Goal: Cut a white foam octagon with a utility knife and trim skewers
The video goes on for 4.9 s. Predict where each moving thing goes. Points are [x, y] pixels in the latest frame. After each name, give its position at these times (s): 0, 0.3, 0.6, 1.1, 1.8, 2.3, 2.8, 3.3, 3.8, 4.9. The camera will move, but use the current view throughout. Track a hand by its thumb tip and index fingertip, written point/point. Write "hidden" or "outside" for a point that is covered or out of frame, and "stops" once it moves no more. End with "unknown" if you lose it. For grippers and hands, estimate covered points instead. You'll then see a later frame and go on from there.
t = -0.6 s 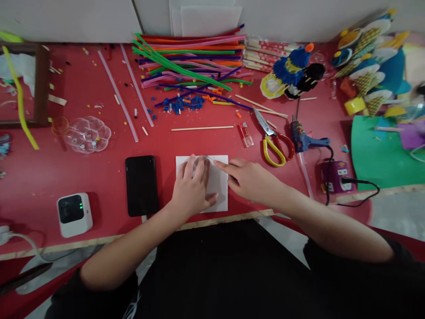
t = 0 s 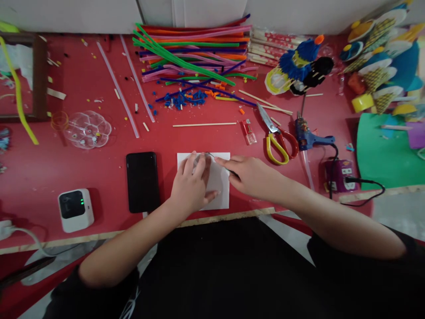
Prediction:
green and black utility knife: [232, 174] [234, 174] [234, 175] [237, 178] [244, 184] [245, 185] [248, 190] [255, 196] [265, 202] [233, 177]
right hand: [230, 174]/[213, 160] [232, 175]/[215, 160] [233, 176]/[216, 161] [236, 179]/[218, 165] [243, 183]/[223, 168] [243, 184]/[225, 170] [248, 191]/[230, 176] [252, 198]/[235, 180] [259, 200]/[244, 181] [228, 178]/[215, 161]

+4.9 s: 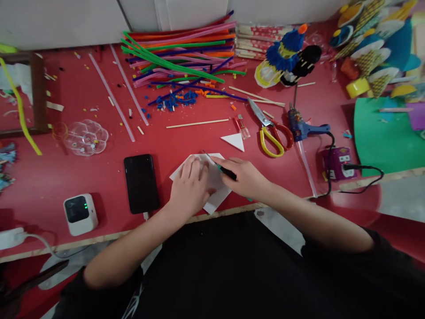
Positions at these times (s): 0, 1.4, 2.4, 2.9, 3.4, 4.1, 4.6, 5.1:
green and black utility knife: [228, 173] [230, 174] [238, 182] [245, 190] [254, 198] [264, 212] [266, 216] [265, 198]
left hand: [211, 188]/[208, 165] [213, 190]/[208, 159] [212, 190]/[208, 160] [212, 189]/[209, 159] [214, 189]/[207, 159] [215, 190]/[209, 160] [215, 191]/[210, 161] [207, 181]/[196, 156]
right hand: [224, 174]/[210, 158] [227, 175]/[211, 160] [237, 183]/[219, 168] [244, 190]/[226, 174] [250, 198]/[233, 182] [259, 209]/[243, 191] [263, 213]/[247, 195] [260, 199]/[248, 182]

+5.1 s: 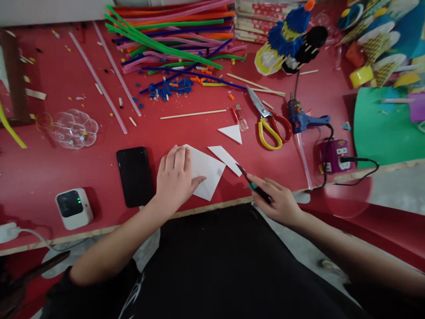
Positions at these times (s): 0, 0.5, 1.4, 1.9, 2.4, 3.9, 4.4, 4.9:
green and black utility knife: [260, 191] [254, 164] [225, 173] [226, 173] [223, 173] hidden [223, 169] [227, 170]
white foam sheet: [197, 172] [195, 173] [203, 172] [204, 171] [204, 171] [209, 171] [205, 162] [206, 161]
white foam strip: [226, 159] [230, 146] [229, 141] stops
left hand: [202, 175]/[191, 150] [188, 182]/[191, 163] [198, 180]/[200, 163] [197, 180]/[200, 163] [201, 180]/[203, 161] [200, 180]/[204, 163] [202, 181]/[196, 161] [202, 178]/[200, 159]
right hand: [255, 193]/[244, 176] [249, 167]/[239, 151] [223, 176]/[209, 159] stops

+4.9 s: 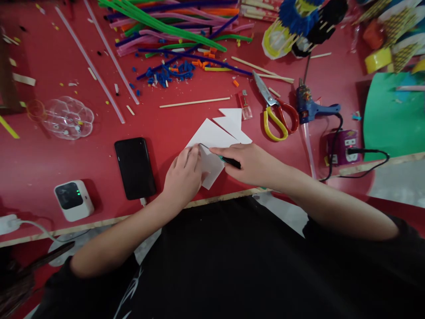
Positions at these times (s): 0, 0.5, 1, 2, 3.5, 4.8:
green and black utility knife: [229, 161] [225, 166] [225, 166] [238, 172] [232, 162] [236, 165]
white foam sheet: [208, 152] [208, 153] [209, 152] [209, 152] [197, 151] [197, 151]
right hand: [226, 165]/[208, 150] [222, 166]/[207, 150] [226, 165]/[208, 151] [239, 173]/[220, 159] [228, 166]/[209, 155] [233, 164]/[214, 154]

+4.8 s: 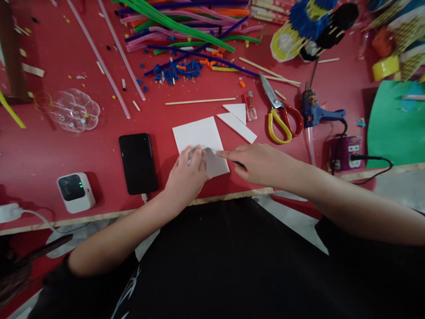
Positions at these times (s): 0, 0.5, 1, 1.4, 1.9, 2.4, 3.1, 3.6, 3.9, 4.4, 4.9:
green and black utility knife: [239, 165] [244, 165] [242, 161] [238, 166] [240, 166] [237, 168] [236, 166] [236, 166] [238, 168] [244, 172] [247, 172]
left hand: [205, 175]/[204, 153] [204, 175]/[206, 152] [213, 170]/[206, 147] [212, 169]/[214, 148] [215, 169]/[213, 149] [214, 169]/[211, 149] [213, 170]/[212, 147] [214, 170]/[213, 147] [215, 169]/[212, 148] [216, 169]/[215, 148] [210, 160]/[210, 147]
right hand: [236, 163]/[217, 153] [242, 166]/[221, 155] [240, 163]/[223, 145] [235, 167]/[220, 151] [236, 168]/[221, 151] [233, 168]/[218, 153] [232, 165]/[216, 152] [234, 165]/[217, 152] [236, 167]/[219, 153] [242, 172]/[224, 159] [244, 172]/[225, 159]

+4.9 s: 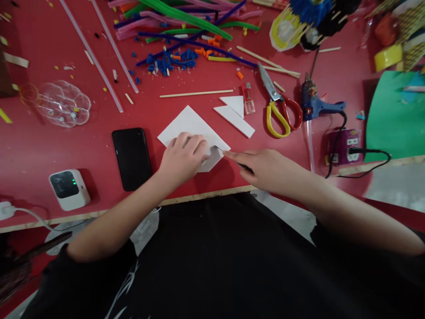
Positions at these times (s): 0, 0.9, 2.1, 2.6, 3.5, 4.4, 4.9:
green and black utility knife: [244, 167] [240, 158] [237, 158] [235, 159] [242, 166] [246, 168] [252, 176]
white foam sheet: [193, 141] [190, 153] [188, 152] stops
right hand: [241, 167]/[222, 154] [236, 159]/[217, 146] [234, 160]/[215, 146] [231, 158]/[213, 146] [240, 166]/[222, 152] [242, 167]/[224, 154] [247, 175]/[231, 159]

